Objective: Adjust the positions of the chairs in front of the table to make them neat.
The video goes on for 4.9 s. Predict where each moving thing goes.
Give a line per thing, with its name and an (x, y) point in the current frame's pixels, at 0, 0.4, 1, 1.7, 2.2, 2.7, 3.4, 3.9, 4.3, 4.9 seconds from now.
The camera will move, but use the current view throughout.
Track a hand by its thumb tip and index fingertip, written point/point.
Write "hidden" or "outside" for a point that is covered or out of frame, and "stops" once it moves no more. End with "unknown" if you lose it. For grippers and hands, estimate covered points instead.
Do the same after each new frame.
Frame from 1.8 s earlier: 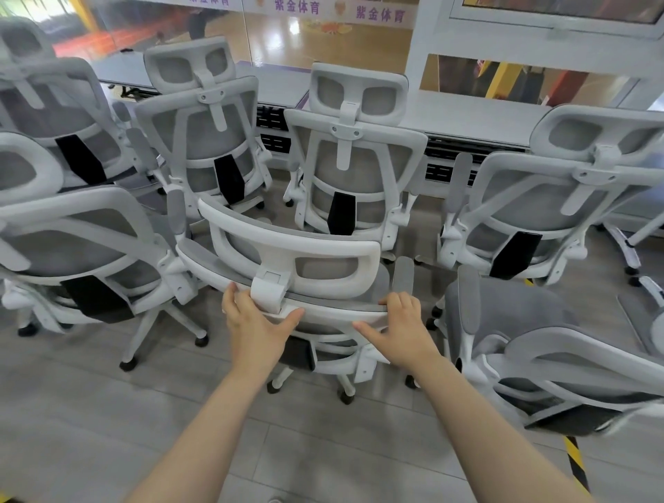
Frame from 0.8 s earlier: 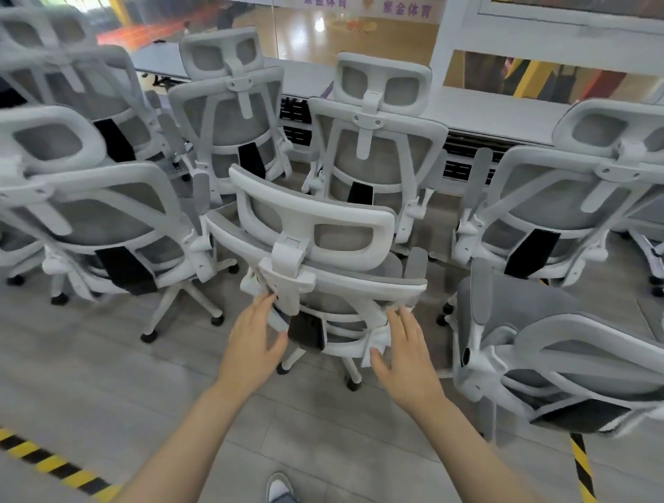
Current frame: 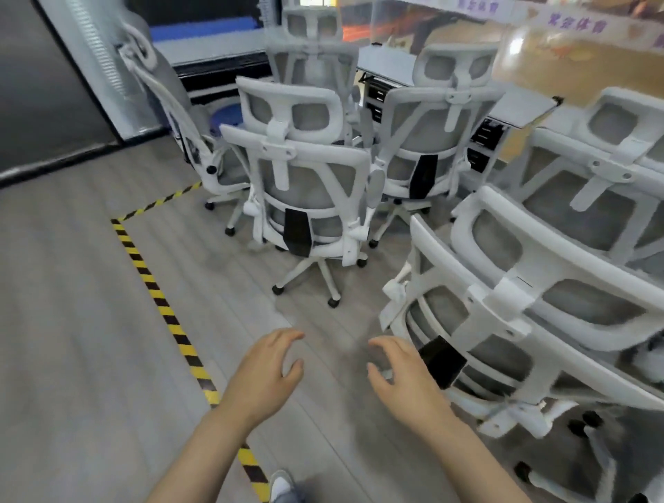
white and grey mesh office chair: (431, 145) (431, 145) (431, 145) (431, 145) (431, 145) (431, 145) (431, 145) (431, 145) (420, 129) (405, 120)
left hand: (303, 357)/(306, 331) (223, 275)/(229, 256) (211, 179)/(214, 171) (108, 122)/(110, 117) (163, 86)/(168, 83) (234, 74)/(240, 73) (308, 84)/(316, 84) (362, 83)/(373, 83) (391, 98)/(408, 95) (373, 92)/(388, 87)
right hand: (369, 363)/(367, 340) (291, 277)/(292, 262) (245, 172)/(243, 166) (167, 119)/(167, 116) (204, 94)/(207, 94) (259, 86)/(266, 86) (316, 99)/(324, 101) (370, 84)/(380, 88) (400, 90)/(417, 84) (386, 82)/(394, 78)

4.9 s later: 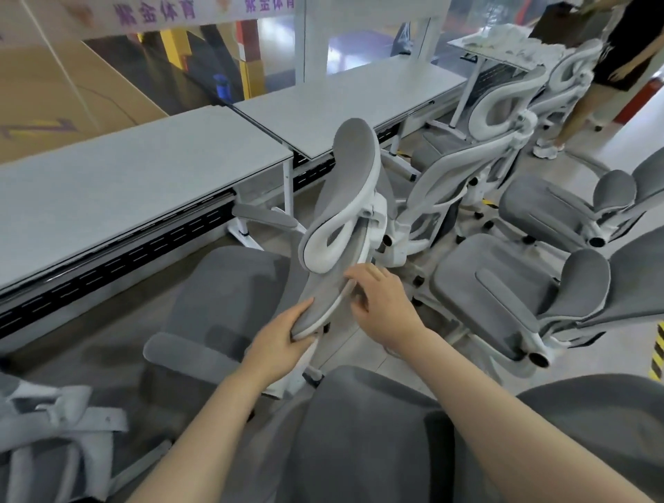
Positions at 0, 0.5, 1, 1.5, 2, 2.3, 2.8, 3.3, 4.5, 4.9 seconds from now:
white and grey mesh office chair: (296, 285) (279, 302) (276, 304) (289, 296) (301, 288) stops
left hand: (314, 335)/(311, 296) (239, 349)/(231, 337) (247, 345)/(226, 344) (261, 331)/(237, 331) (279, 310)/(257, 310) (276, 314)/(256, 312) (276, 316)/(256, 314) (266, 327)/(245, 309) outside outside
right hand: (359, 297)/(345, 277) (327, 255)/(348, 248) (334, 256)/(354, 254) (343, 250)/(363, 252) (360, 235)/(379, 238) (361, 238)/(379, 240) (364, 244)/(382, 244) (380, 286)/(395, 260) outside unknown

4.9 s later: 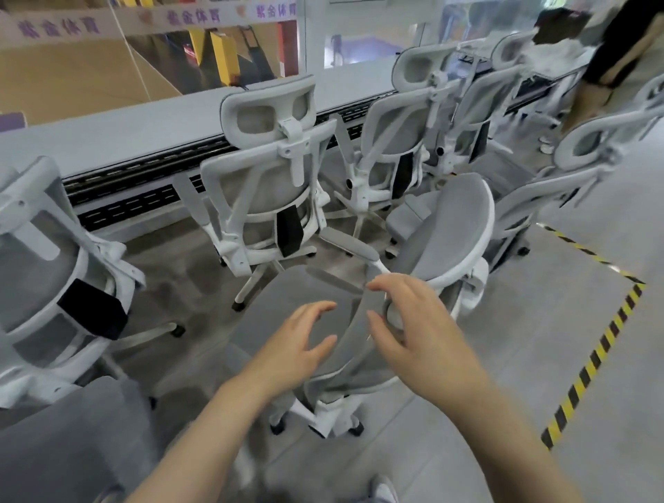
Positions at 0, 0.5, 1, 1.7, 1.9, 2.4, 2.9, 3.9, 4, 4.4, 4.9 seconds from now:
white and grey mesh office chair: (363, 332) (356, 335) (348, 339) (363, 358) (363, 357) (374, 339) (377, 323) (378, 308) stops
left hand: (337, 335)/(337, 302) (461, 273)/(458, 244) (494, 271)/(467, 252) (467, 341)/(435, 325) (464, 336)/(429, 319) (478, 281)/(434, 272) (470, 245)/(431, 242) (465, 235)/(437, 230) (465, 239)/(441, 231) (466, 241)/(439, 231) (461, 258)/(438, 231)
right hand: (369, 311)/(365, 285) (497, 246)/(474, 220) (490, 231)/(466, 217) (556, 277)/(529, 265) (534, 243)/(512, 245) (536, 209)/(521, 221) (523, 195)/(512, 207) (520, 176)/(507, 186) (521, 177)/(509, 187) (527, 178)/(511, 187) (523, 187)/(516, 180)

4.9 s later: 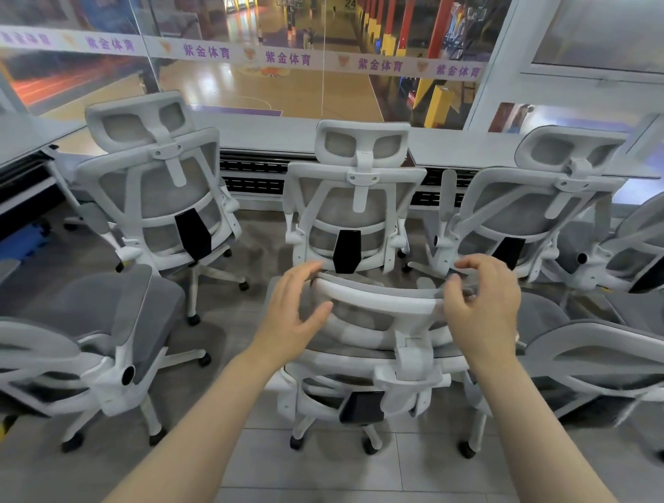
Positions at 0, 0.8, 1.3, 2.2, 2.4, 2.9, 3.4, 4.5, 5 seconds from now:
left hand: (330, 301)/(324, 265) outside outside outside outside outside outside (41, 155)/(64, 151) (46, 161)/(72, 158)
right hand: (456, 277)/(455, 266) (36, 411)/(35, 402) outside outside outside outside outside (78, 160)/(96, 155) (61, 157)/(76, 157)

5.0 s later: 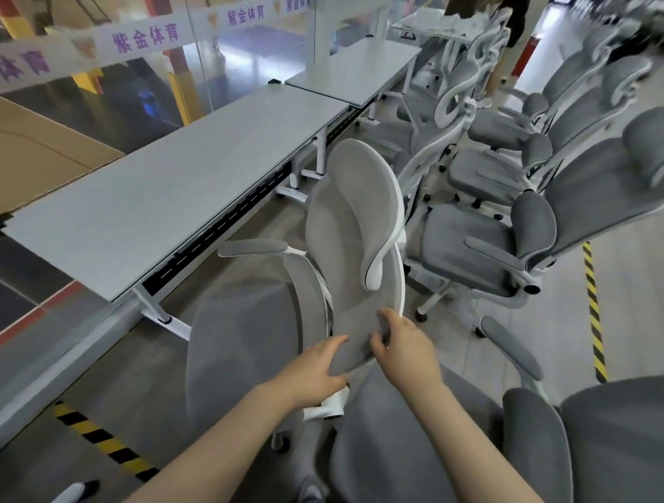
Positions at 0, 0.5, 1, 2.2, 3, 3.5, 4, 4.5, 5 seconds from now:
white and grey mesh office chair: (316, 311) (308, 324) (301, 327) (316, 293) (325, 284) (336, 280) (336, 280) (330, 287) (330, 287)
left hand: (349, 370)/(348, 330) (320, 414)/(323, 353) (285, 420)/(300, 360) (315, 349)/(329, 302) (321, 331)/(340, 290) (337, 324)/(350, 285) (339, 325)/(349, 285) (318, 345)/(322, 305) (366, 445)/(382, 395)
right hand: (376, 332)/(381, 310) (324, 379)/(335, 366) (314, 390)/(328, 351) (323, 336)/(352, 295) (335, 314)/(361, 288) (348, 309)/(373, 282) (349, 310)/(373, 281) (353, 337)/(374, 298) (429, 494)/(451, 458)

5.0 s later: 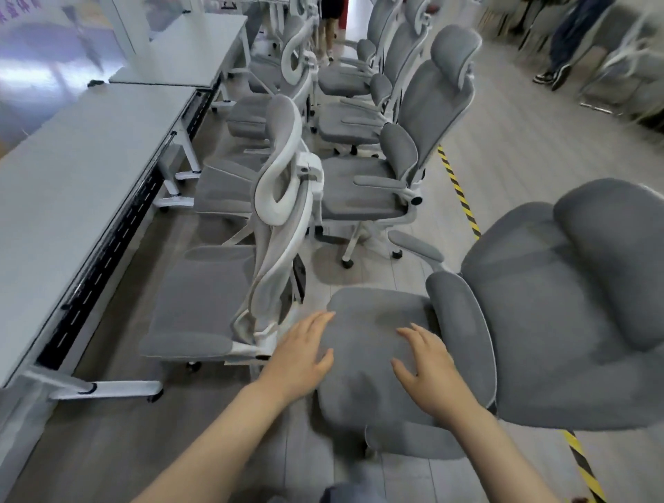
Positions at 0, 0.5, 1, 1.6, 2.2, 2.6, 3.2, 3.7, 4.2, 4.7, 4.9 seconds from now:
white and grey mesh office chair: (462, 342) (462, 342) (452, 343) (447, 329) (419, 295) (419, 288) (422, 267) (423, 265) (426, 256) (425, 247) (424, 247)
left hand: (334, 348)/(332, 310) (521, 368)/(520, 330) (657, 440)/(628, 366) (630, 404)/(618, 340) (553, 330)/(548, 279) (551, 323)/(549, 272) (564, 273)/(549, 232) (572, 271)/(554, 233) (556, 269)/(548, 231) (542, 253)/(533, 223) (548, 247)/(537, 220)
right hand: (393, 357)/(399, 328) (612, 367)/(614, 339) (663, 425)/(652, 356) (652, 397)/(639, 345) (567, 321)/(563, 286) (568, 309)/(563, 283) (586, 248)/(559, 216) (587, 255)/(566, 231) (579, 253)/(558, 230) (566, 240)/(546, 218) (565, 238)/(549, 215)

